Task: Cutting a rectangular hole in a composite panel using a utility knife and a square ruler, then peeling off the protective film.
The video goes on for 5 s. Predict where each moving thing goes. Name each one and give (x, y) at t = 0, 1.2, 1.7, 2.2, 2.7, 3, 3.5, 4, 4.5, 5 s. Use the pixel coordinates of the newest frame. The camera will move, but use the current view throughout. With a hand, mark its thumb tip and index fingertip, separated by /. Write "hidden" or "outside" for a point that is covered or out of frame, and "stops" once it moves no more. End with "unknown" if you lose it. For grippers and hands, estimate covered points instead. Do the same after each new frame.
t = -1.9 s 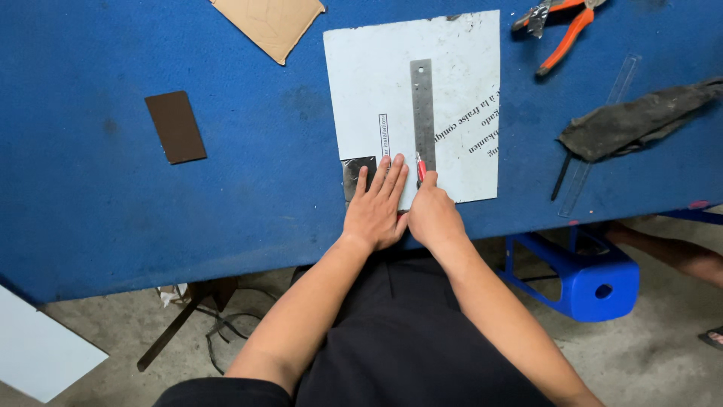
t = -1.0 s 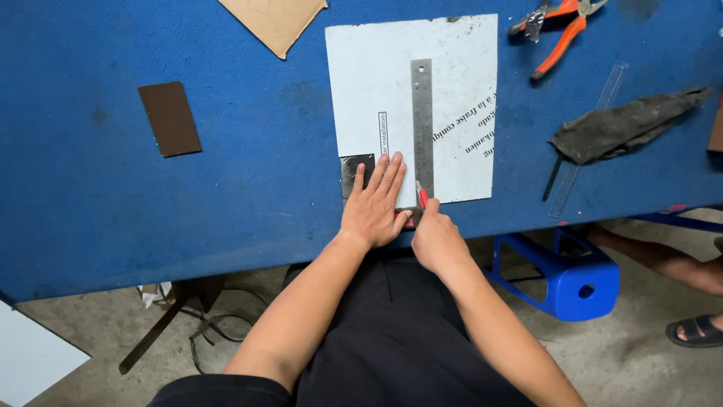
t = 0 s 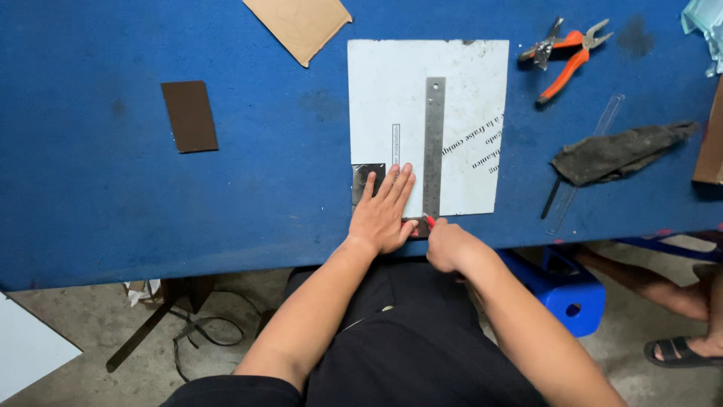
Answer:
steel try square with red handle: (433, 161) (426, 167) (434, 154) (409, 149) (399, 152) (402, 151) (396, 151) (441, 173) (447, 156) (424, 140)
red utility knife: (430, 223) (545, 165) (554, 180) stops
left hand: (416, 223)/(413, 176) (421, 233)/(416, 221) (477, 230)/(465, 207) (358, 162)/(360, 140) (362, 163)/(362, 144) (361, 165)/(361, 146) (350, 165)/(351, 144) (376, 208)/(368, 187) (410, 176)/(409, 169) (379, 159)/(354, 133)
right hand: (430, 248)/(441, 232) (534, 178)/(554, 156) (469, 199)/(469, 190) (449, 160)/(457, 131) (441, 210)/(469, 187) (444, 198)/(477, 171) (426, 194)/(449, 181) (516, 214)/(516, 166) (394, 222)/(388, 196) (433, 153)/(436, 132)

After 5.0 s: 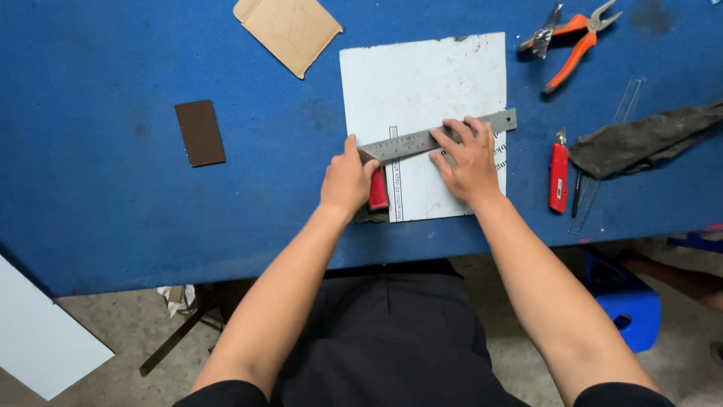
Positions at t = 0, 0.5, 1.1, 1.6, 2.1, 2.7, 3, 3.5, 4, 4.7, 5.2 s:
steel try square with red handle: (420, 141) (426, 151) (427, 155) (429, 152) (429, 152) (430, 152) (430, 152) (429, 153) (431, 154) (418, 158) (419, 158)
red utility knife: (559, 174) (559, 174) (559, 174) (559, 174) (559, 174) (559, 174) (559, 174) (559, 174) (560, 158) (411, 173) (397, 175)
left hand: (375, 163)/(351, 139) (395, 191)/(361, 154) (390, 192)/(361, 155) (392, 190)/(360, 145) (392, 189)/(361, 145) (393, 189)/(362, 146) (393, 189)/(362, 146) (394, 192)/(375, 150) (391, 192)/(353, 167) (384, 188)/(361, 179) (384, 189)/(360, 179)
right hand: (431, 154)/(433, 133) (439, 158)/(446, 142) (440, 160)/(446, 146) (439, 158)/(444, 144) (439, 155)/(445, 142) (441, 157)/(448, 143) (442, 155)/(448, 142) (445, 156)/(450, 144) (549, 167)/(568, 143) (418, 178)/(422, 173) (406, 176)/(413, 171)

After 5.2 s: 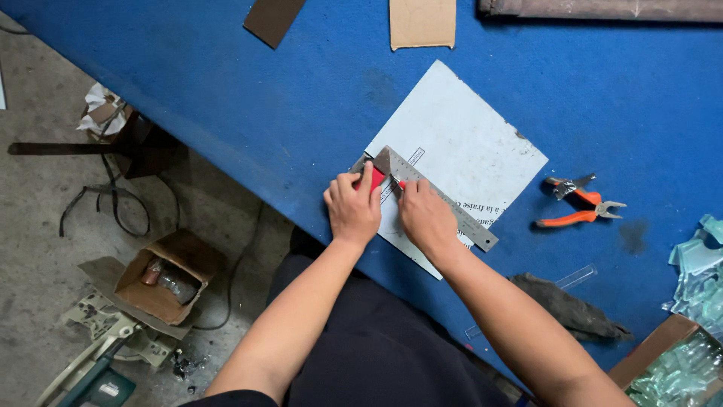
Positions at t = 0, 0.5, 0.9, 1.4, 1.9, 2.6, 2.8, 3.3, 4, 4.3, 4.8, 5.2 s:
large white film-covered composite panel: (451, 163) (451, 163) (451, 163) (451, 163) (451, 163) (451, 163) (451, 163) (451, 163) (451, 163) (451, 163) (446, 173) (445, 180)
steel try square with red handle: (425, 189) (426, 188) (428, 186) (426, 186) (424, 187) (424, 188) (425, 188) (424, 187) (429, 189) (388, 125) (331, 93) (331, 93)
red utility knife: (401, 185) (396, 185) (397, 184) (409, 192) (419, 200) (425, 204) (426, 204) (428, 205) (505, 244) (535, 261) (529, 273) (529, 273)
left hand: (380, 187)/(370, 163) (379, 192)/(374, 166) (395, 199)/(373, 167) (403, 198)/(374, 166) (403, 196)/(374, 166) (403, 196)/(374, 166) (404, 196)/(374, 165) (403, 197)/(374, 165) (392, 180)/(387, 152) (339, 131)/(324, 95) (358, 177)/(357, 155) (387, 195)/(367, 169)
right hand: (405, 193)/(411, 194) (410, 195)/(412, 196) (410, 196)/(413, 196) (421, 202)/(424, 203) (433, 212)/(433, 213) (437, 214)/(439, 215) (439, 215)/(440, 217) (439, 218)/(442, 219) (501, 242)/(503, 238) (521, 265)/(546, 261) (447, 241)/(481, 253) (466, 244)/(450, 253)

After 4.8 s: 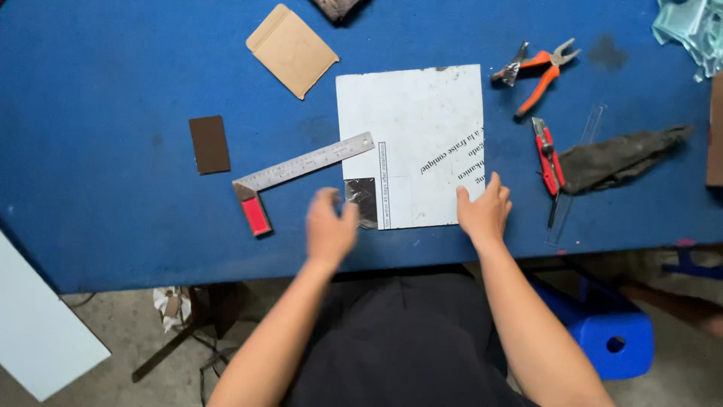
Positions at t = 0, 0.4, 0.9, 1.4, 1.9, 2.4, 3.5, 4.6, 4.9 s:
large white film-covered composite panel: (411, 147) (414, 152) (413, 188) (410, 182) (416, 177) (419, 180) (415, 176) stops
left hand: (352, 205)/(338, 192) (383, 200)/(356, 193) (404, 228)/(398, 218) (405, 228)/(399, 218) (406, 215)/(394, 208) (408, 210)/(398, 212) (392, 215)/(386, 223) (388, 217)/(379, 228) (391, 221)/(372, 229)
right hand: (459, 192)/(494, 177) (476, 181)/(472, 198) (483, 215)/(475, 235) (479, 204)/(468, 227) (489, 209)/(479, 227) (414, 164)/(408, 141) (401, 167)/(396, 149) (408, 202)/(406, 160) (407, 206)/(405, 161)

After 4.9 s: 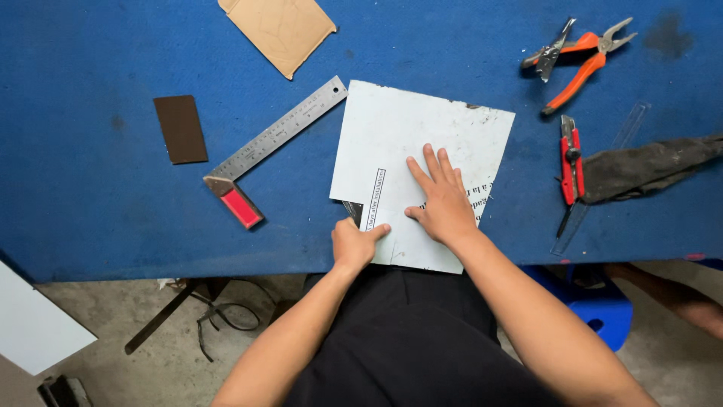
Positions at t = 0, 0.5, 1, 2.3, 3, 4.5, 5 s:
small rectangular panel piece, brown with white printed film: hidden hidden hidden hidden (380, 238) (396, 224) (397, 238)
left hand: (388, 226)/(367, 232) (387, 226)/(369, 234) (390, 242)/(373, 238) (377, 227)/(362, 208) (369, 217)/(360, 202) (391, 230)/(388, 225) (377, 255)/(396, 233)
right hand: (407, 213)/(409, 162) (408, 211)/(409, 160) (408, 214)/(408, 160) (400, 249)/(408, 203) (400, 248)/(409, 203) (405, 250)/(409, 202) (381, 260)/(404, 225)

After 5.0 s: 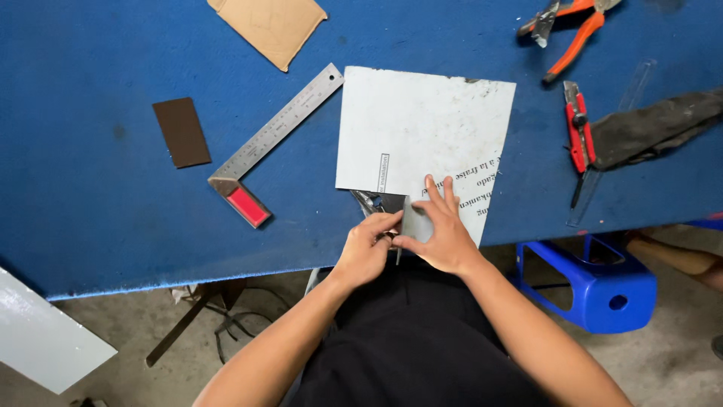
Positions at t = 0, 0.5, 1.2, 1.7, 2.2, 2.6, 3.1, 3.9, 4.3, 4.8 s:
small rectangular panel piece, brown with white printed film: (407, 220) (415, 229) (422, 228) (424, 227) (430, 203) (353, 192) (365, 196) (390, 206) (395, 210) (389, 210)
left hand: (388, 240)/(404, 215) (394, 251)/(403, 221) (390, 250)/(387, 239) (397, 241)/(400, 204) (417, 227)/(393, 185) (320, 169)/(382, 154) (329, 160)/(398, 156) (368, 173)/(418, 181) (374, 178)/(415, 179) (365, 184)/(415, 184)
right hand: (392, 244)/(413, 207) (415, 239)/(414, 227) (428, 229)/(421, 222) (426, 226)/(421, 222) (426, 212)/(436, 221) (375, 241)/(370, 232) (387, 239)/(384, 229) (390, 248)/(393, 245) (409, 240)/(412, 251) (382, 252)/(382, 252)

